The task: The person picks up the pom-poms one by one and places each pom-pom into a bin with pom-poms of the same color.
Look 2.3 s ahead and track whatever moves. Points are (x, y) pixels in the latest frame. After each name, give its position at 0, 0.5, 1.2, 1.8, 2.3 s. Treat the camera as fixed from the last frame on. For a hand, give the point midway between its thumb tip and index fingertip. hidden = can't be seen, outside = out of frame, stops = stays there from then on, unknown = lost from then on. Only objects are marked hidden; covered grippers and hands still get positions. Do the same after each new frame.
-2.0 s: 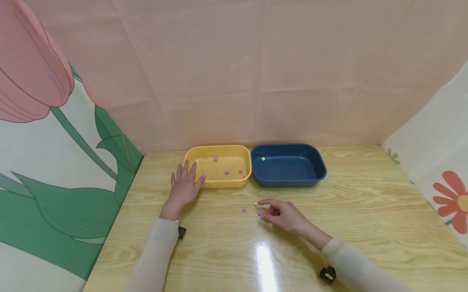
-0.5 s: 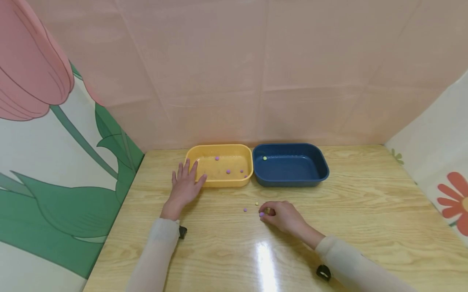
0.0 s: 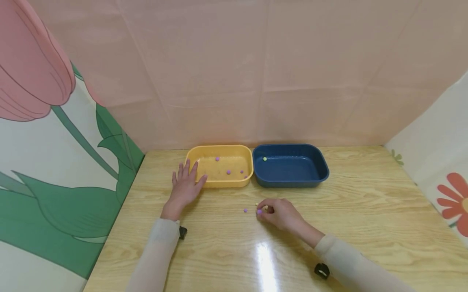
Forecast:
large purple pom-pom: (260, 212) (257, 203) (253, 189) (246, 180) (242, 171)
right hand: (267, 213) (265, 203) (259, 190) (252, 181) (249, 172)

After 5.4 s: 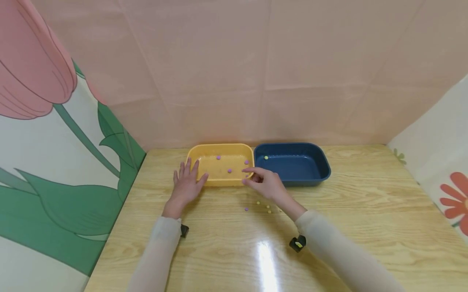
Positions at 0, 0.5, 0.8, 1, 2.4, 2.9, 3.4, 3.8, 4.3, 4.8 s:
small purple pom-pom: (246, 209) (246, 209) hidden hidden (245, 212) (243, 205) (240, 197) (239, 189) (236, 180) (233, 171)
right hand: (251, 177) (253, 190) (251, 200) (251, 203) (253, 213) (252, 207) unknown

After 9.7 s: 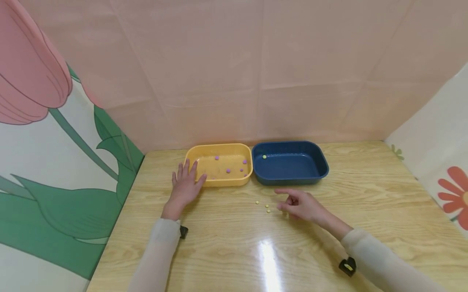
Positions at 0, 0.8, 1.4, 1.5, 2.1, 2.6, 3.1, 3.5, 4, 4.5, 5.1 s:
small yellow pom-pom: (280, 208) (280, 208) (281, 210) (280, 210) (280, 202) (281, 188) (282, 177) (284, 168) (285, 160) (285, 156) (278, 177)
right hand: (285, 200) (288, 208) (289, 212) (289, 212) (289, 203) (290, 189) (290, 178) (292, 168) (293, 162) (292, 156) (294, 153)

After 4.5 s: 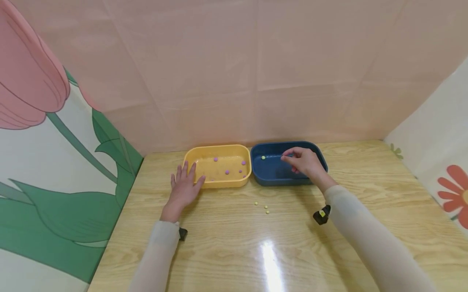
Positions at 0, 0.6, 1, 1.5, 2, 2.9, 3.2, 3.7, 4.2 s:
small yellow pom-pom: (283, 157) (276, 178) (276, 178) hidden hidden hidden hidden hidden hidden
right hand: (290, 157) (292, 153) (291, 159) (288, 171) (281, 185) (274, 201) (274, 202) (274, 205) (275, 208)

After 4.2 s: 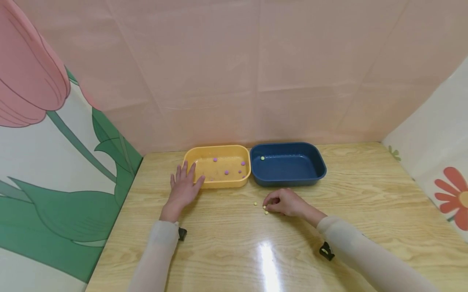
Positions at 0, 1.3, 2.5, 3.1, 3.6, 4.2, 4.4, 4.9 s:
small yellow pom-pom: (265, 208) (276, 172) (278, 163) stops
right hand: (274, 208) (285, 175) (292, 154) (287, 160) (282, 174) (278, 197) (276, 202) (275, 210)

